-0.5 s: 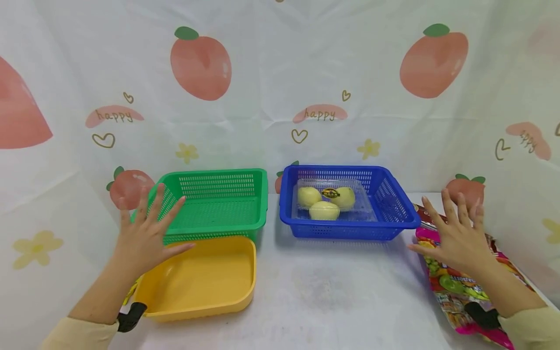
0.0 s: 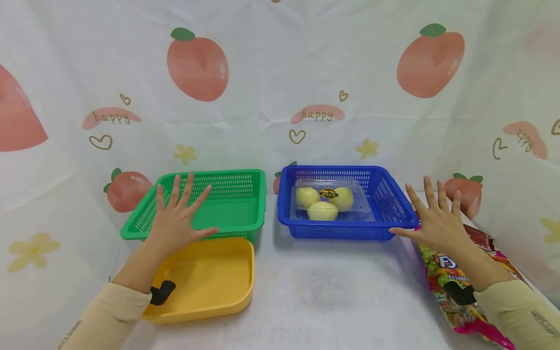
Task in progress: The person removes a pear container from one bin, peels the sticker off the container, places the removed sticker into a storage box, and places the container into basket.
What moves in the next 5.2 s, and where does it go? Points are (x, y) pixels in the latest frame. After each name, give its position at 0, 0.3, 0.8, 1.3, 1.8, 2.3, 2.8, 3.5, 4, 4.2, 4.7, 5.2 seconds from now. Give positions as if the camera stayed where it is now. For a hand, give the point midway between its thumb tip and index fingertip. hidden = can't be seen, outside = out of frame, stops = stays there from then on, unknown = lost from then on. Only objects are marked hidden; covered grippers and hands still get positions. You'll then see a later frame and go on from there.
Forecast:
left hand: (209, 210) (229, 199) (256, 188) (274, 186) (287, 184) (284, 192) (282, 192) unknown
right hand: (401, 208) (389, 200) (373, 184) (364, 172) (352, 173) (350, 188) (350, 194) (354, 193) (354, 195) (354, 194) (355, 193) (357, 188)

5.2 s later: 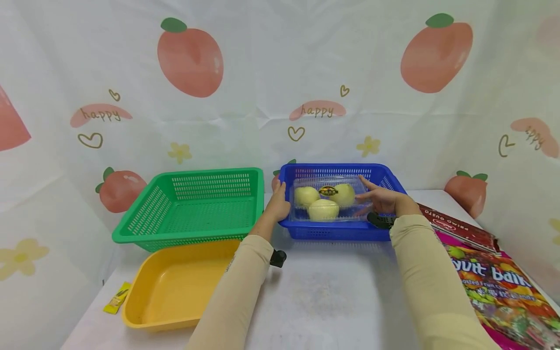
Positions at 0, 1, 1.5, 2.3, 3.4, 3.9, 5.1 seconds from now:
clear plastic container of pears: (331, 198) (332, 192) (335, 187) (341, 179) (346, 183) (342, 188) (331, 206)
black and gold sticker: (328, 191) (331, 181) (333, 176) (340, 167) (344, 169) (341, 174) (329, 191)
right hand: (358, 187) (362, 178) (366, 173) (375, 164) (382, 166) (380, 170) (368, 193)

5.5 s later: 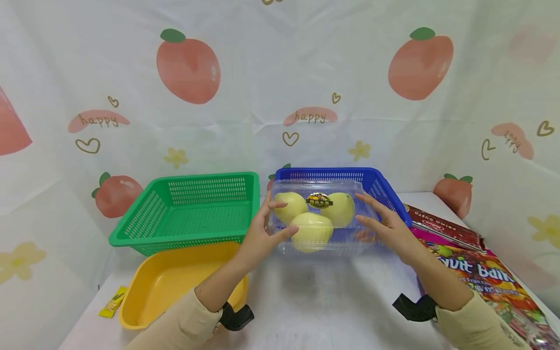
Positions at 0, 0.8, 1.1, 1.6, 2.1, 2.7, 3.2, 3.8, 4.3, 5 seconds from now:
clear plastic container of pears: (321, 216) (320, 234) (321, 243) (324, 260) (324, 274) (323, 283) (322, 287) stops
black and gold sticker: (318, 201) (318, 219) (319, 227) (321, 244) (321, 258) (319, 268) (319, 272) stops
left hand: (291, 216) (287, 242) (287, 252) (287, 273) (288, 290) (288, 300) (289, 305) stops
right hand: (357, 205) (358, 227) (359, 235) (364, 252) (366, 268) (362, 278) (360, 282) (360, 284) (360, 284) (362, 275)

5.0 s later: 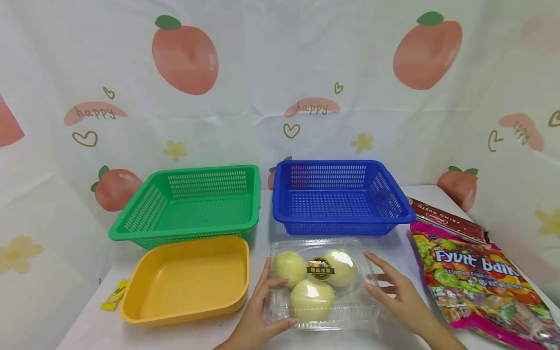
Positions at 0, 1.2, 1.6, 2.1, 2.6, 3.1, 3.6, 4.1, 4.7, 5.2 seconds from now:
right hand: (364, 270) (326, 259) (318, 257) (310, 259) (315, 264) (316, 266) stops

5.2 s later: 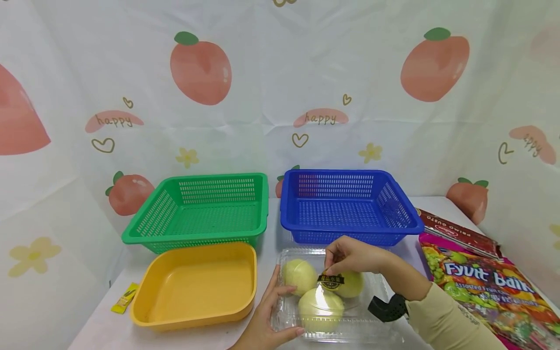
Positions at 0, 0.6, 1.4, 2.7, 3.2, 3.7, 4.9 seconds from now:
black and gold sticker: (331, 279) (333, 279) (335, 278) (331, 256) (316, 254) (295, 255) (239, 245)
left hand: (298, 311) (298, 311) (298, 310) (296, 307) (288, 303) (259, 286) (150, 254)
right hand: (325, 276) (328, 275) (330, 271) (327, 251) (310, 248) (291, 249) (236, 238)

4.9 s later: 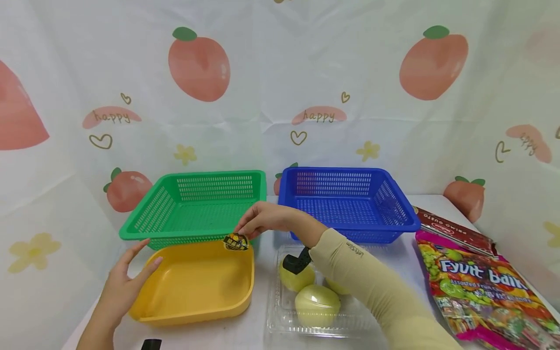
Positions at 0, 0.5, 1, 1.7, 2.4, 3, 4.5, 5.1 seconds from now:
black and gold sticker: (236, 242) (218, 249) (210, 268) (206, 280) (216, 278) (213, 281) (223, 289) (223, 289)
left hand: (148, 250) (138, 261) (145, 264) (145, 265) (145, 265) (145, 266) (142, 262) (158, 251)
right hand: (234, 235) (216, 242) (207, 260) (202, 274) (212, 273) (211, 274) (210, 269) (248, 257)

